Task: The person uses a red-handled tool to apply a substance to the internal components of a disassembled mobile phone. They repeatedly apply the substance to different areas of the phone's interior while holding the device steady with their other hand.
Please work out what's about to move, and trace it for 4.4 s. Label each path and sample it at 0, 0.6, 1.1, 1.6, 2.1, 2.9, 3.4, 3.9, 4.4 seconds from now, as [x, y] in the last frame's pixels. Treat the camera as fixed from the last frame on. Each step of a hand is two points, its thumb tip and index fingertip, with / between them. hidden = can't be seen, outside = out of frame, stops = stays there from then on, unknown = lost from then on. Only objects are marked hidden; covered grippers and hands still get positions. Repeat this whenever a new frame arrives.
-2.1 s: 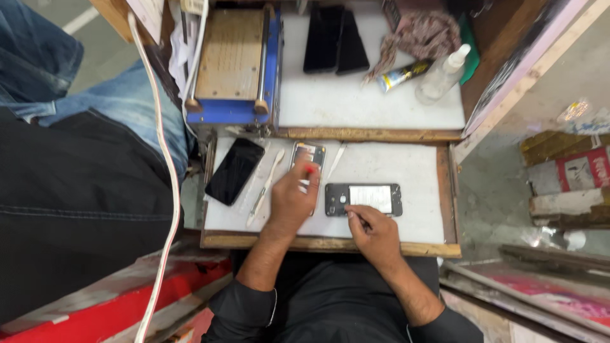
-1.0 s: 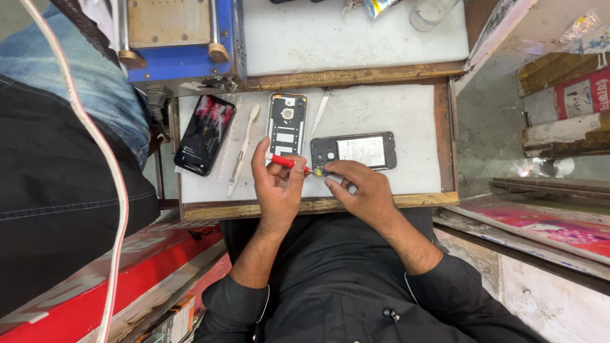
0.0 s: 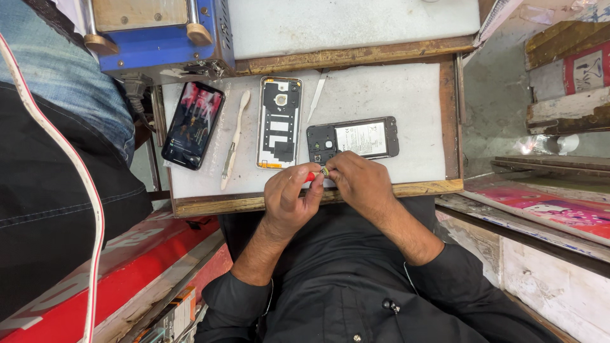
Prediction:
red-handled screwdriver: [310, 176] [293, 153] [298, 138] [299, 140] [303, 142] hidden hidden hidden hidden
left hand: [322, 174]/[305, 165] [308, 151]/[282, 137] [318, 140]/[287, 114] [318, 142]/[288, 117] [325, 144]/[297, 119] [341, 155]/[362, 140] [333, 150]/[346, 130] [328, 150]/[343, 130] [329, 148]/[339, 130]
right hand: [328, 173]/[331, 167] [361, 158]/[357, 141] [359, 160]/[355, 157] [356, 160]/[351, 160] [357, 161]/[353, 158] [361, 154]/[356, 153] [362, 159]/[357, 157] [361, 162]/[356, 162] [359, 163]/[354, 161]

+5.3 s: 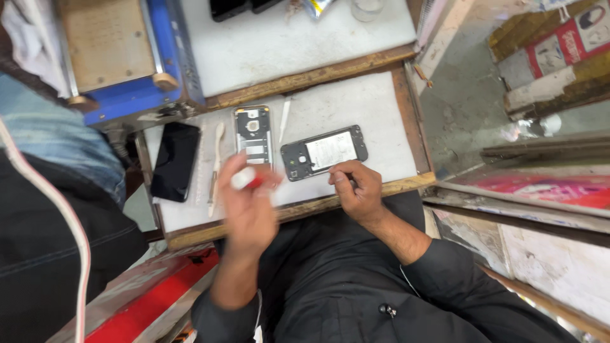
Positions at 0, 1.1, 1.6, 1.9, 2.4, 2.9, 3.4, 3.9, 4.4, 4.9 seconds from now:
red-handled screwdriver: [254, 181] hidden hidden hidden [222, 194] [245, 187] [247, 190] [239, 191] [237, 193] [254, 166]

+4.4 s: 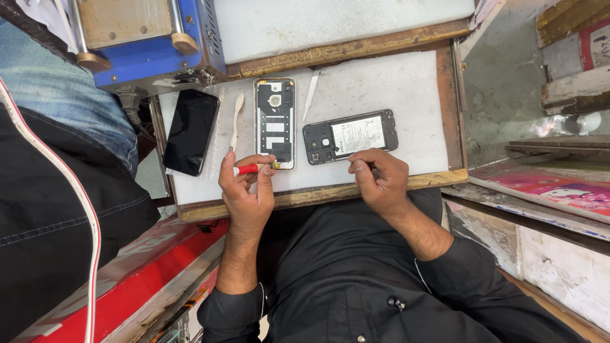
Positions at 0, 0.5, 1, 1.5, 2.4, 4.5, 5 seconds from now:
red-handled screwdriver: [251, 169] [271, 142] [279, 122] [285, 123] [309, 133] hidden [294, 125]
left hand: [265, 166]/[233, 150] [288, 142]/[248, 120] [293, 122]/[255, 97] [300, 124]/[266, 99] [321, 132]/[307, 113] [328, 130]/[336, 109] [304, 128]/[288, 104]
right hand: [357, 160]/[352, 159] [361, 158]/[357, 155] [362, 159]/[356, 154] [362, 159]/[356, 156] [359, 159]/[354, 156] outside [400, 115]/[394, 108]

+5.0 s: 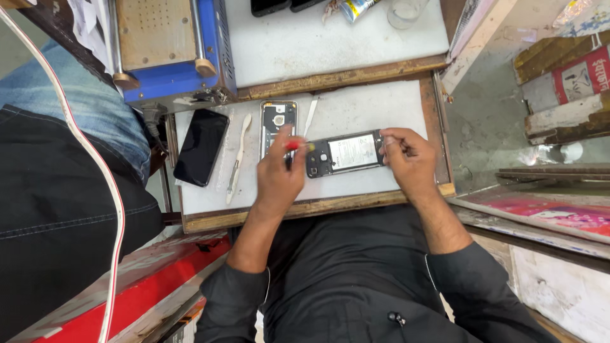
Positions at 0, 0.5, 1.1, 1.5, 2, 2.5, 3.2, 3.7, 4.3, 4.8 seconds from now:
red-handled screwdriver: [295, 145] [264, 176] [272, 156] [276, 150] [278, 150] [280, 149] [280, 150] [285, 154] hidden hidden
left hand: [304, 148]/[290, 125] [275, 178]/[246, 158] [288, 160]/[252, 137] [293, 151]/[258, 126] [295, 152]/[261, 127] [295, 152]/[262, 127] [295, 151]/[262, 128] [300, 156]/[269, 132] [317, 169]/[327, 155] [317, 168]/[324, 153]

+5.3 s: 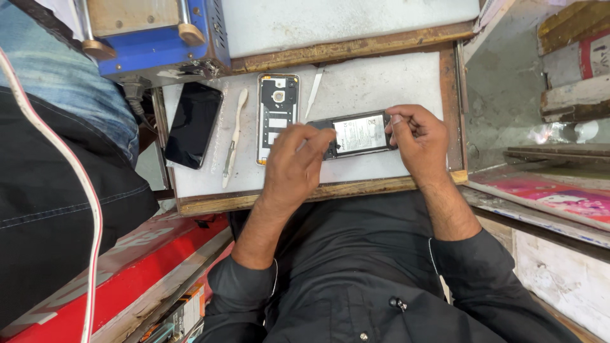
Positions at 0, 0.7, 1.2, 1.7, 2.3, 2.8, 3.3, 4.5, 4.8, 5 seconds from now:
red-handled screwdriver: hidden hidden hidden hidden [237, 176] [249, 170] [234, 172] [270, 96] [265, 124] [284, 143]
opened black phone with white battery label: [353, 135] [353, 133] [354, 133] [353, 134] [357, 136] [372, 125] [366, 131] [353, 140] stops
left hand: [324, 148]/[336, 128] [326, 143]/[331, 126] [325, 149]/[333, 133] [323, 146]/[329, 130] [241, 179]/[233, 161] [254, 173]/[246, 154] [244, 174]/[237, 161] [279, 97]/[256, 71] [277, 124]/[241, 100] [295, 143]/[261, 118]
right hand: [394, 118]/[389, 112] [395, 117]/[391, 110] [396, 116]/[391, 111] [396, 116]/[390, 111] [363, 161]/[360, 125] [387, 126]/[390, 99] [377, 143]/[380, 123] [355, 166]/[349, 128] [357, 163]/[346, 130] [341, 159]/[338, 134]

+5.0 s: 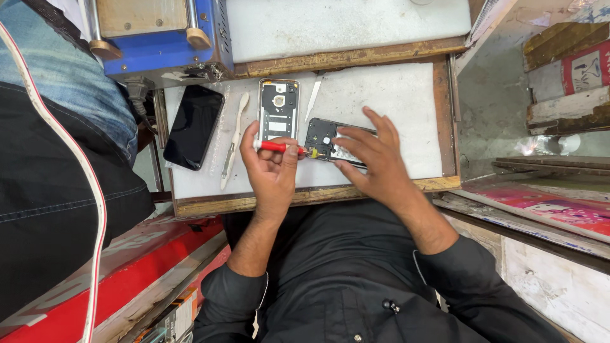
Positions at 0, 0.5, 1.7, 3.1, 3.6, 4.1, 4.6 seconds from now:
red-handled screwdriver: [281, 148] [293, 153] [314, 169] hidden hidden hidden hidden
left hand: [293, 148]/[260, 123] [307, 157]/[277, 132] [326, 168]/[307, 158] [312, 162]/[313, 148] [316, 157]/[327, 133] [312, 152]/[323, 130] [316, 157]/[331, 133]
right hand: [337, 165]/[335, 141] [332, 167]/[332, 161] [337, 166]/[339, 161] [341, 154]/[334, 142] [344, 153]/[335, 141] stops

